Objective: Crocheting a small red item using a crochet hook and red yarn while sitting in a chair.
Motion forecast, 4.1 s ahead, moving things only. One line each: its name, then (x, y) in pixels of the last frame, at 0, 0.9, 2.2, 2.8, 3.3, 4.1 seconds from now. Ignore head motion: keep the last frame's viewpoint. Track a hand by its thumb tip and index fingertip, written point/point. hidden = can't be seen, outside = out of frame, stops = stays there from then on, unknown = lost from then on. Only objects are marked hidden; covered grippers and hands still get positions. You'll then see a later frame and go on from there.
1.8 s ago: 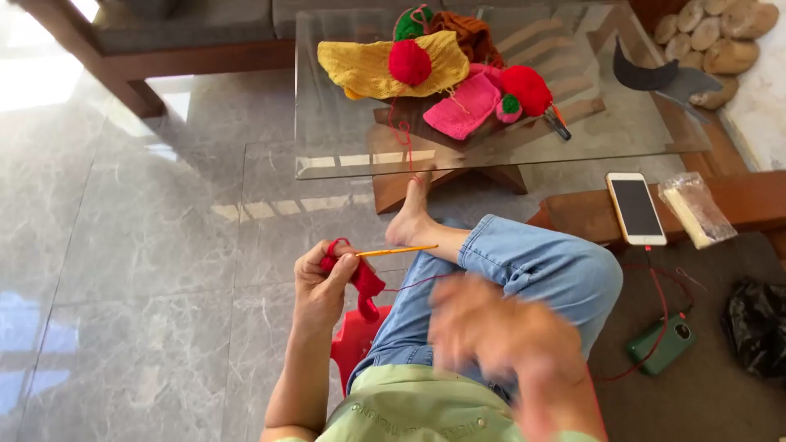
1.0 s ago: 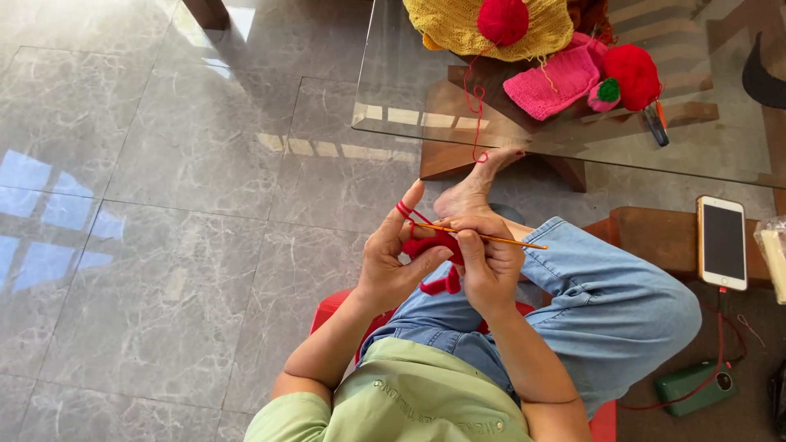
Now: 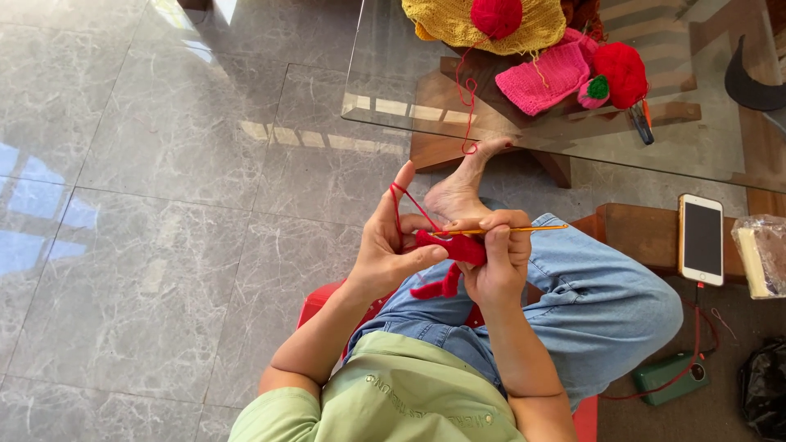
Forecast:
orange crochet hook: (497, 230) (508, 238) (494, 269) (506, 270) (500, 264) (458, 262)
small red crochet piece: (454, 249) (448, 257) (442, 258) (444, 257) (447, 266) (417, 246)
left hand: (448, 255)/(407, 166) (434, 257)/(398, 165) (436, 248)/(406, 183) (431, 246)/(409, 181) (437, 255)/(426, 200) (446, 256)/(424, 182)
right hand: (508, 227)/(493, 227) (494, 235)/(486, 237) (476, 255)/(471, 251) (488, 259)/(476, 252) (495, 260)/(482, 254) (442, 256)/(436, 251)

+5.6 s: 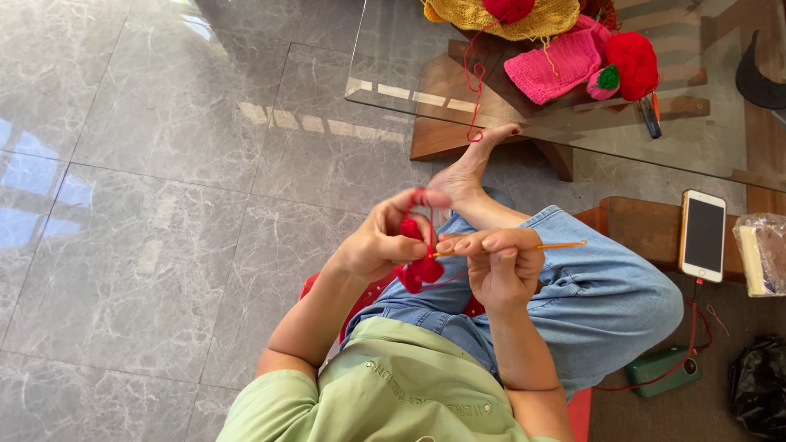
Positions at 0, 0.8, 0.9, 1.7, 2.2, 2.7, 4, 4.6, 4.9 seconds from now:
orange crochet hook: (508, 249) (523, 264) (521, 277) (490, 239) (511, 249) (506, 243) (501, 227) (505, 234) (472, 259)
small red crochet piece: (418, 259) (420, 240) (422, 244) (447, 247) (458, 253) (459, 249) (450, 249) (449, 249) (430, 234)
left hand: (426, 252)/(442, 199) (437, 260)/(441, 190) (436, 267)/(449, 200) (454, 245)/(444, 182) (445, 246)/(442, 169) (444, 239)/(425, 164) (441, 244)/(403, 149) (429, 242)/(404, 153) (421, 232)/(395, 155)
right hand: (510, 249)/(487, 246) (507, 267)/(489, 258) (501, 280)/(485, 272) (484, 233)/(464, 227) (497, 241)/(474, 236) (514, 242)/(492, 232) (509, 223)/(488, 222) (493, 229)/(476, 231) (450, 246)/(443, 239)

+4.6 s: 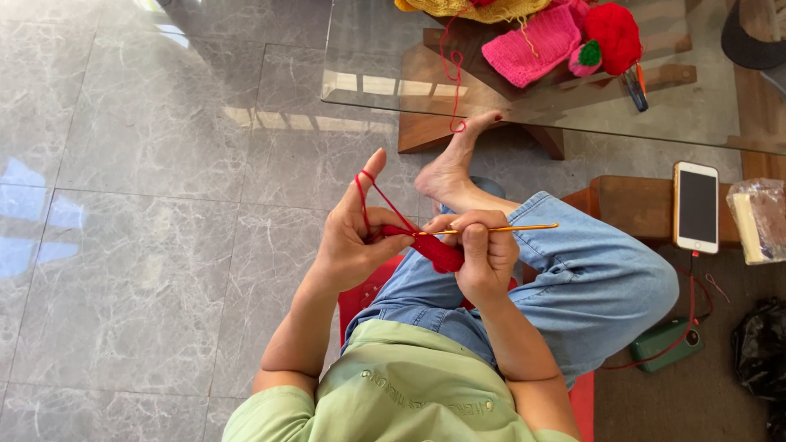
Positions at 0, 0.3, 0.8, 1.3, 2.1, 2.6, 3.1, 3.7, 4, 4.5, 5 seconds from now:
orange crochet hook: (488, 230) (457, 258) (447, 263) (490, 260) (463, 257) (501, 257) (463, 252) (484, 264) (493, 264) (466, 254) (490, 235)
small red crochet piece: (432, 249) (411, 236) (408, 241) (434, 260) (416, 243) (411, 250) (421, 248) (413, 243) (399, 245) (423, 245) (437, 249)
left hand: (412, 244)/(378, 155) (404, 234)/(369, 157) (418, 255)/(402, 169) (412, 246)/(386, 170) (424, 247)/(390, 165) (419, 248)/(399, 167) (440, 247)/(410, 171) (418, 238)/(391, 165) (400, 246)/(406, 187) (428, 243)/(412, 185) (425, 252)/(417, 184)
right hand: (475, 225)/(459, 229) (432, 247)/(425, 240) (427, 266)/(424, 253) (478, 256)/(462, 250) (451, 255)/(435, 239) (491, 253)/(471, 246) (446, 247)/(437, 235) (465, 260)/(449, 244) (478, 260)/(457, 250) (450, 242)/(440, 234) (499, 233)/(475, 228)

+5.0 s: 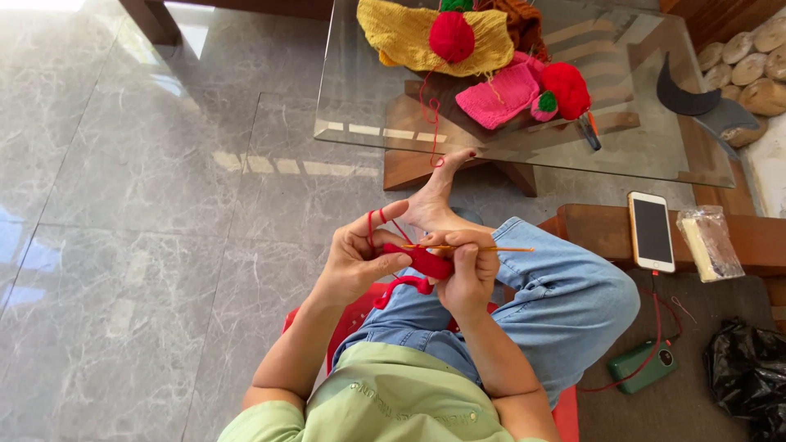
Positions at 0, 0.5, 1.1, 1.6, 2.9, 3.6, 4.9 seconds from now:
orange crochet hook: (468, 248) (475, 247) (468, 263) (429, 290) (443, 284) (471, 276) (447, 270)
small red crochet piece: (421, 262) (424, 267) (421, 266) (392, 246) (406, 264) (402, 261) (412, 265)
left hand: (410, 264)/(402, 203) (409, 265)/(405, 205) (406, 261)/(405, 206) (406, 245)/(395, 203) (418, 263)/(410, 212) (407, 255)/(401, 210) (417, 259)/(397, 198)
right hand: (475, 245)/(455, 242) (483, 247)/(462, 244) (448, 259)/(438, 254) (410, 275)/(408, 260) (422, 268)/(420, 258) (458, 272)/(445, 258) (439, 269)/(426, 255)

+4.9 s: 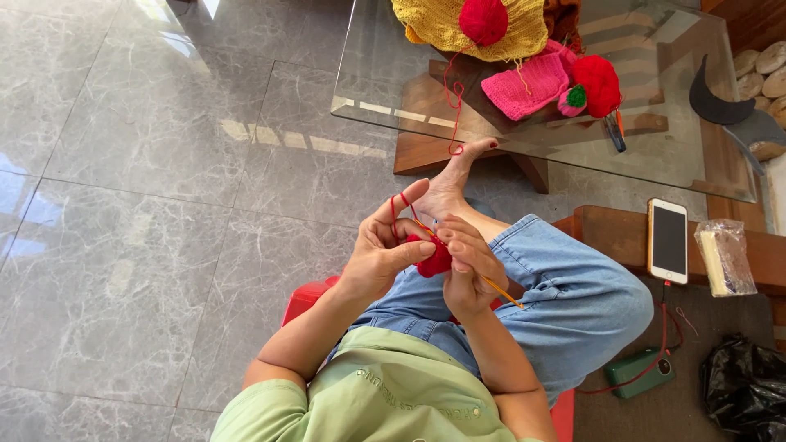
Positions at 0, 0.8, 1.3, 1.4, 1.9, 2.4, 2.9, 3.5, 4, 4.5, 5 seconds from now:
orange crochet hook: (469, 264) (486, 294) (482, 297) (482, 300) (481, 302) (473, 301) (474, 310) (469, 309) (465, 290) (471, 279) (463, 269)
left hand: (436, 249)/(421, 184) (431, 259)/(424, 192) (428, 253)/(415, 179) (435, 257)/(419, 180) (422, 251)/(414, 181) (429, 250)/(412, 184) (421, 253)/(413, 186) (431, 257)/(427, 198) (432, 261)/(414, 183) (433, 259)/(417, 184) (431, 250)/(410, 182)
right hand: (460, 262)/(447, 246) (477, 288)/(468, 270) (467, 290)/(459, 272) (467, 290)/(459, 273) (464, 293)/(456, 274) (452, 287)/(450, 275) (456, 302)/(450, 290) (446, 298)/(445, 288) (450, 287)/(448, 272) (455, 279)/(446, 262) (454, 268)/(444, 252)

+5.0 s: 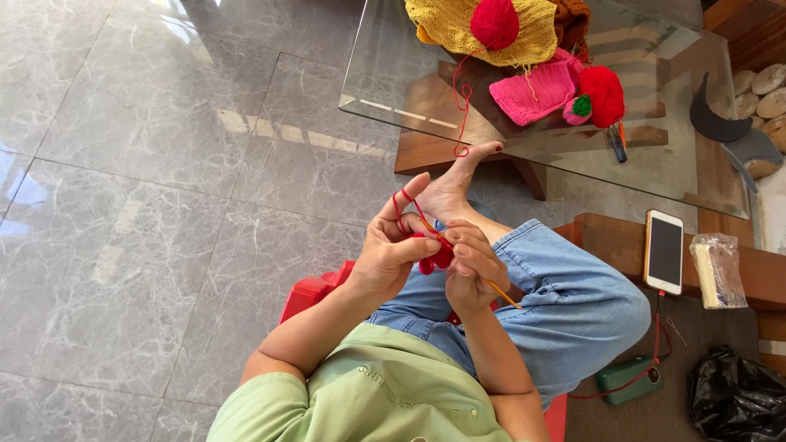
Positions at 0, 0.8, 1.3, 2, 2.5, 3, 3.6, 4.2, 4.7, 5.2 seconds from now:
orange crochet hook: (473, 269) (473, 287) (473, 289) (485, 289) (486, 273) (484, 250) (485, 255) (459, 228) (455, 232) (492, 281)
small red crochet piece: (436, 250) (420, 247) (417, 246) (422, 243) (406, 232) (441, 245) (442, 244) (437, 250) (441, 257) (468, 253)
left hand: (442, 249)/(423, 180) (425, 232)/(410, 177) (424, 230)/(413, 182) (439, 246)/(424, 171) (421, 224)/(421, 181) (458, 258)/(447, 192) (448, 234)/(442, 186) (429, 228)/(423, 211) (441, 242)/(431, 215) (468, 263)/(468, 205)
right hand: (465, 267)/(454, 251) (460, 275)/(454, 261) (459, 279)/(453, 264) (471, 283)/(465, 266) (472, 267)/(461, 252) (474, 240)/(466, 232) (467, 236)/(459, 226) (451, 217)/(439, 219) (450, 226)/(445, 227) (479, 264)/(477, 262)

